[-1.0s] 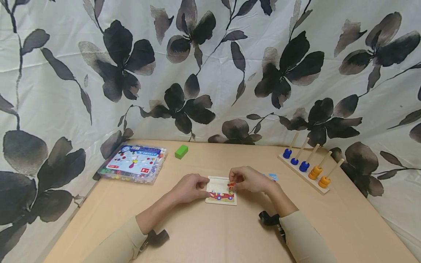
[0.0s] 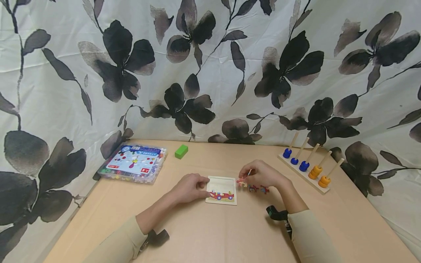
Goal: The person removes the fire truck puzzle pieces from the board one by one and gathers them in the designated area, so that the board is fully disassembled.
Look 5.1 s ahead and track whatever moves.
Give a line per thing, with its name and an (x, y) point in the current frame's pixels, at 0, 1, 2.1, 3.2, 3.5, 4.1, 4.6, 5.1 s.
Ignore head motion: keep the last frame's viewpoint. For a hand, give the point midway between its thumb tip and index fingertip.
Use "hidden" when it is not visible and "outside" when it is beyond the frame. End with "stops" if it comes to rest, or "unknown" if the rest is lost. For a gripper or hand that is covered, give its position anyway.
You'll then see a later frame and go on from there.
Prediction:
red and yellow puzzle piece: (241, 182) (253, 181) (266, 183) (275, 186) (276, 187) stops
right hand: (241, 181) (253, 178) (266, 177) (275, 183) stops

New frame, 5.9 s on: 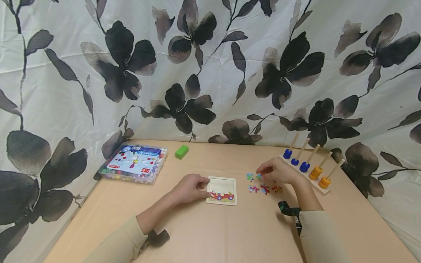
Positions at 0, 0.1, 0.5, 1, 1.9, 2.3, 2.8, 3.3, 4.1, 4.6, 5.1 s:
right hand: (259, 177) (257, 177) (243, 180) (232, 186) (220, 190) (213, 193) (212, 197) (212, 197) (213, 196) (215, 192) (215, 192)

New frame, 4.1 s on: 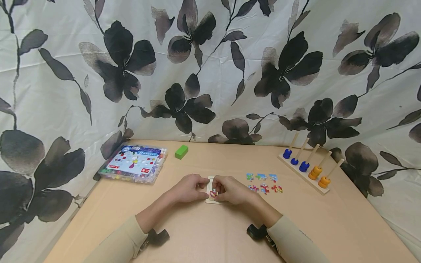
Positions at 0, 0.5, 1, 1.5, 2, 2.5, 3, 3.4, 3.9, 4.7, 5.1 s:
puzzle piece with red and white stripe: (214, 194) (215, 194) (215, 195) (217, 192) (227, 186) (240, 183) (248, 185) (251, 191) (253, 193) (254, 198) (254, 199)
right hand: (212, 196) (215, 192) (214, 191) (217, 189) (229, 182) (241, 181) (249, 184) (253, 190) (255, 194) (255, 197) (255, 197)

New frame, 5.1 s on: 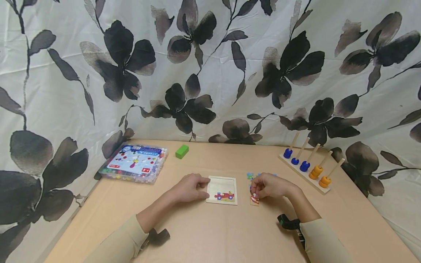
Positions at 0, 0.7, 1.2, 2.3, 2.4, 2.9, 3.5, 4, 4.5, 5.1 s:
right hand: (255, 197) (254, 197) (248, 191) (225, 187) (224, 187) (220, 193) (219, 198) stops

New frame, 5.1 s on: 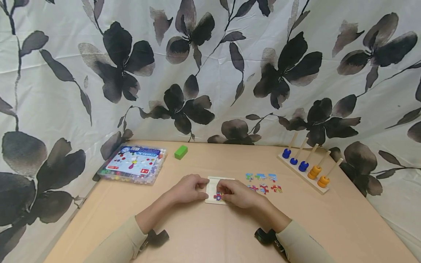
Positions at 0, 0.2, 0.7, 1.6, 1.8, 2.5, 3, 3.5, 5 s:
red puzzle piece with blue wheel: (219, 197) (219, 196) (220, 196) (225, 192) (228, 190) (244, 189) (255, 188) (262, 191) (267, 199)
right hand: (218, 197) (218, 196) (218, 195) (223, 190) (227, 188) (242, 186) (255, 186) (262, 188) (265, 196)

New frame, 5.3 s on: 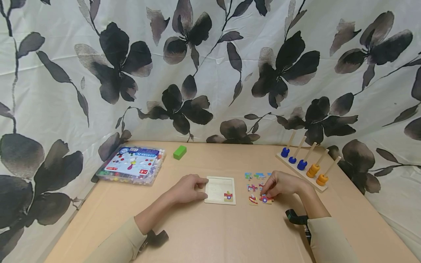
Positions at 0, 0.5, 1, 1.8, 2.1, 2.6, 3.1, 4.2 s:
right hand: (264, 197) (264, 197) (262, 194) (247, 179) (241, 181) (231, 187) (228, 194) (226, 200)

